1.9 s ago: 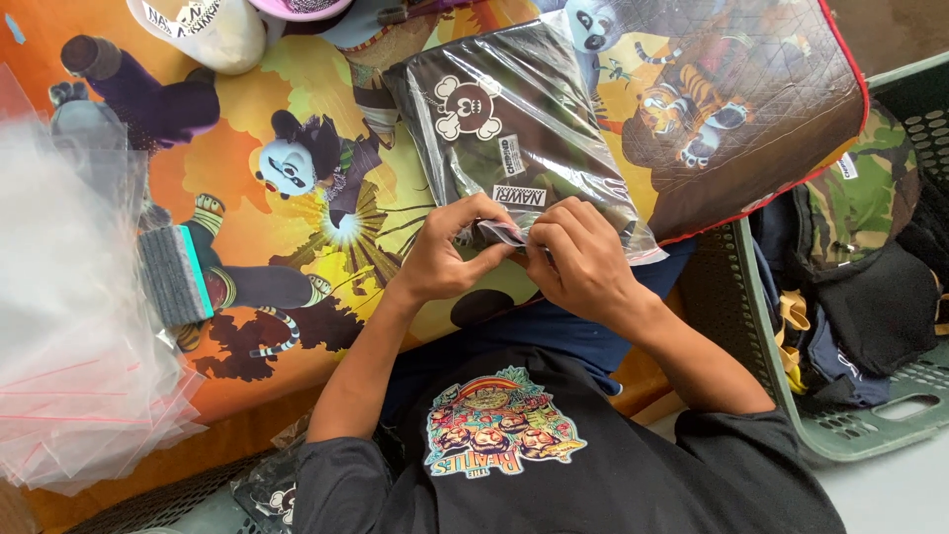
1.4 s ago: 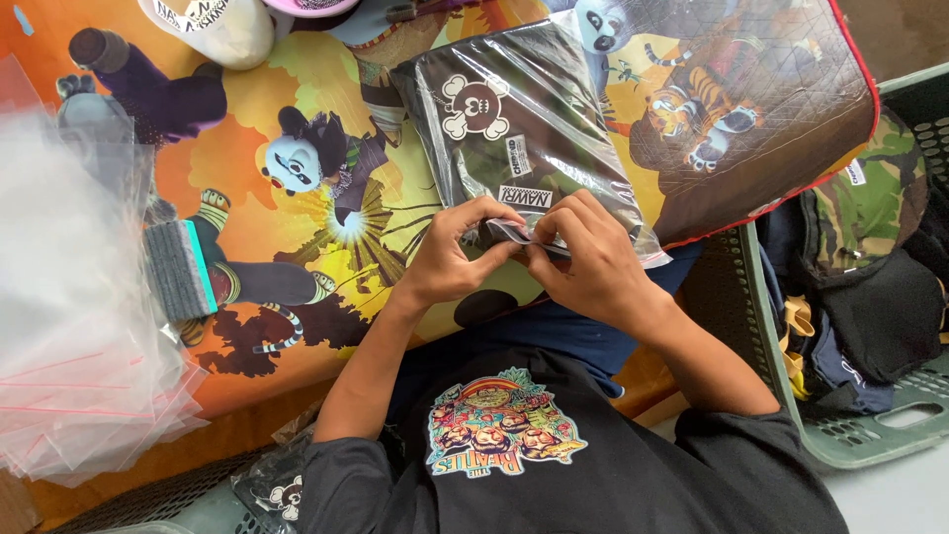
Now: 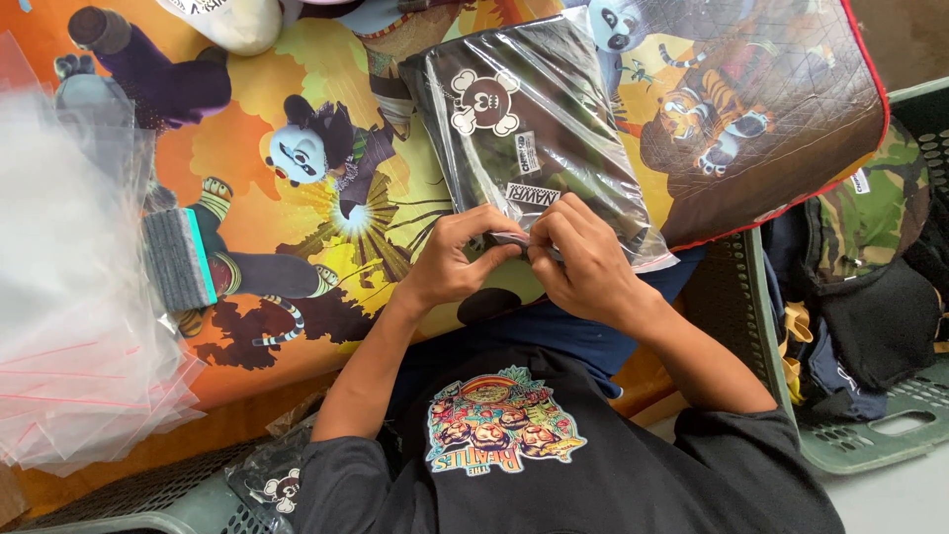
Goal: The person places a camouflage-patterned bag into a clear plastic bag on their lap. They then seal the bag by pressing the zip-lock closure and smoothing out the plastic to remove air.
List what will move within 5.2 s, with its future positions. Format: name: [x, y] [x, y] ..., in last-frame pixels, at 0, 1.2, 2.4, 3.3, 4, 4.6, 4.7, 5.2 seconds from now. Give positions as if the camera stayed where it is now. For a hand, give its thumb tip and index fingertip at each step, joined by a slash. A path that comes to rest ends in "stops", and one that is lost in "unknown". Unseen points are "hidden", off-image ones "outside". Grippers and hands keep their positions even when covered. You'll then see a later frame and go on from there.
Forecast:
camouflage pouch in clear zip bag: [537, 142] [526, 146] [519, 149] [518, 151] [482, 163] [426, 196] [426, 191] [443, 187]
left hand: [522, 248]/[528, 238] [520, 258]/[526, 241] [517, 263]/[522, 248] [515, 259]/[520, 247] [397, 263]/[403, 270] [409, 253]/[366, 186] [410, 253]/[369, 186] [482, 257]/[470, 186]
right hand: [534, 241]/[539, 248] [522, 244]/[527, 249] [512, 247]/[515, 254] [507, 249]/[509, 252] [520, 197]/[519, 165] [446, 189]/[451, 106] [445, 189]/[449, 107] [527, 126]/[560, 113]

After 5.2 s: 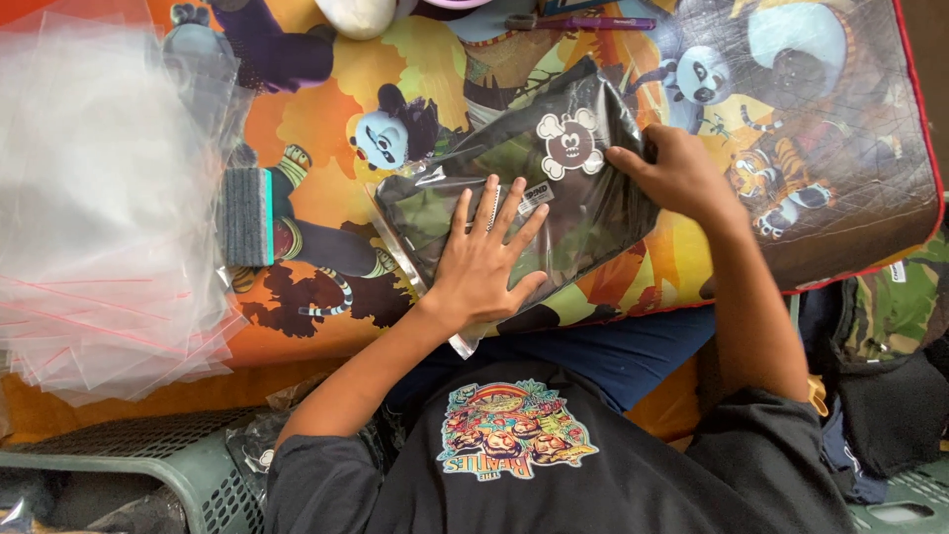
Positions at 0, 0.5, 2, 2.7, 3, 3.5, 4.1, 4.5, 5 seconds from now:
camouflage pouch in clear zip bag: [516, 200] [539, 196] [516, 214] [515, 213] [514, 212] [513, 211] stops
left hand: [543, 274]/[547, 205] [592, 268]/[589, 223] [435, 156]/[427, 157] [428, 145]/[428, 159] [420, 141]/[425, 158] [409, 128]/[415, 129] [517, 182]/[527, 120] [523, 192]/[527, 123] [523, 191]/[526, 125]
right hand: [609, 159]/[639, 154] [594, 197]/[573, 163] [497, 247]/[507, 171] stops

